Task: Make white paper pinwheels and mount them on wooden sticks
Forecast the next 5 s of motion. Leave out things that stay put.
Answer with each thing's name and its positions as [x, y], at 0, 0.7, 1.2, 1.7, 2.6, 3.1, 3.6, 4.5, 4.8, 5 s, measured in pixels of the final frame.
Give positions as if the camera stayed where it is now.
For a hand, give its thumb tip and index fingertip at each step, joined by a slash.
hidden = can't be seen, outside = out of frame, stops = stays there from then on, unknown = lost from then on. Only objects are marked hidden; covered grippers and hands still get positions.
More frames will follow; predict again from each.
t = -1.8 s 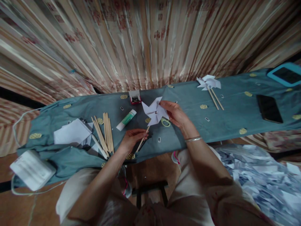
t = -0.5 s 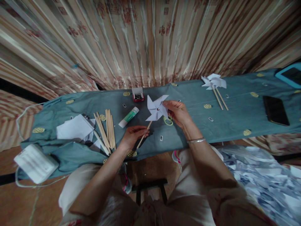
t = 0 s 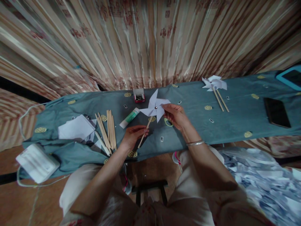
white paper pinwheel on a wooden stick: [155, 109] [153, 108] [152, 107] [153, 108] [151, 107] [151, 107] [150, 107] stops
right hand: [163, 107]/[163, 108] [168, 103]/[169, 102] [162, 106]/[163, 108] [161, 107]/[161, 110] [160, 109]/[161, 113] [156, 113]/[157, 115] [154, 113]/[154, 114] [159, 110]/[160, 113] [155, 114]/[156, 118] [153, 115]/[153, 119]

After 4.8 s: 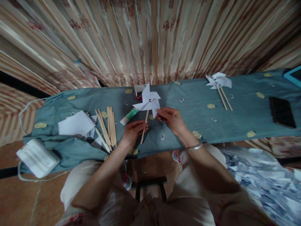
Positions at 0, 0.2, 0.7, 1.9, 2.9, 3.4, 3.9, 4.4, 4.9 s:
white paper pinwheel on a wooden stick: [150, 102] [150, 102] [151, 103] [151, 103] [152, 103] [151, 103] [153, 104] stops
right hand: [157, 111]/[157, 115] [154, 112]/[154, 116] [170, 100]/[171, 106] [160, 109]/[161, 113] [151, 115]/[152, 119] [150, 116]/[151, 121] [173, 100]/[173, 106] [167, 104]/[168, 107] [165, 105]/[167, 109]

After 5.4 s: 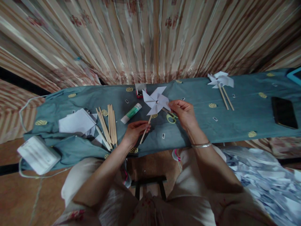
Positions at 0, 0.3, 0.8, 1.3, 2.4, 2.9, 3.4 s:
white paper pinwheel on a wooden stick: [156, 104] [156, 103] [155, 103] [154, 102] [150, 101] [138, 97] [139, 98]
left hand: [151, 124]/[149, 123] [151, 125]/[148, 123] [151, 124]/[148, 122] [151, 124]/[148, 122] [149, 123]/[147, 121] [143, 120]/[143, 119] [143, 121]/[143, 118]
right hand: [167, 104]/[169, 107] [167, 104]/[169, 107] [163, 107]/[166, 110] [159, 110]/[162, 115] [149, 121]/[151, 123] [140, 132]/[142, 133] [142, 133]/[145, 134]

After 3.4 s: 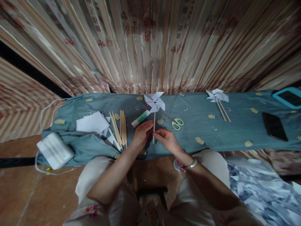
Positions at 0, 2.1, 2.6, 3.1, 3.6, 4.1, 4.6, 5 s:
white paper pinwheel on a wooden stick: [155, 104] [216, 95] stops
left hand: [154, 124]/[153, 122] [155, 128]/[154, 131] [161, 189]/[170, 205] unknown
right hand: [152, 134]/[154, 136] [188, 120]/[186, 120] [175, 120]/[176, 114] stops

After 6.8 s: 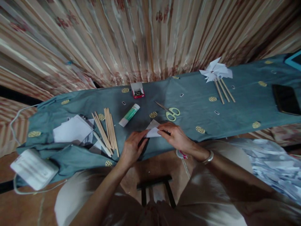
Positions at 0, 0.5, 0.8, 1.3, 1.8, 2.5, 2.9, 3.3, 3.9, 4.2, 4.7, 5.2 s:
left hand: [147, 139]/[149, 132] [155, 141]/[154, 128] [149, 141]/[151, 128] [156, 152]/[157, 139] [157, 153]/[157, 139] [157, 153]/[157, 139] [157, 152]/[157, 139] [153, 152]/[152, 139] [145, 149]/[145, 142] [145, 149]/[145, 142] [143, 146]/[145, 139] [147, 140]/[150, 127]
right hand: [158, 132]/[157, 134] [158, 134]/[157, 136] [158, 130]/[157, 132] [157, 126]/[156, 129] [156, 125]/[157, 128] [156, 125]/[157, 126] [156, 131]/[155, 121] [162, 131]/[160, 122] [168, 132]/[164, 123] [171, 131]/[165, 124] [159, 131]/[159, 128] [155, 136]/[155, 136]

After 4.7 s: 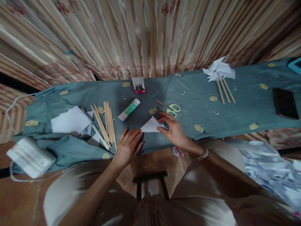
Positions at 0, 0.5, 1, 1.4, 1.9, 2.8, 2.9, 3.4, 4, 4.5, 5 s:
left hand: [141, 141]/[144, 134] [145, 135]/[149, 122] [144, 134]/[153, 124] [144, 133]/[151, 132] [143, 132]/[148, 131] [146, 139]/[149, 138] [145, 138]/[147, 137] [144, 137]/[149, 129] [144, 139]/[149, 134] [144, 138]/[148, 133] [143, 136]/[146, 131]
right hand: [158, 127]/[158, 124] [154, 131]/[154, 132] [151, 136]/[150, 128] [156, 134]/[153, 124] [167, 128]/[160, 128] [160, 131]/[158, 132] [159, 129]/[158, 131] [157, 126]/[158, 129] stops

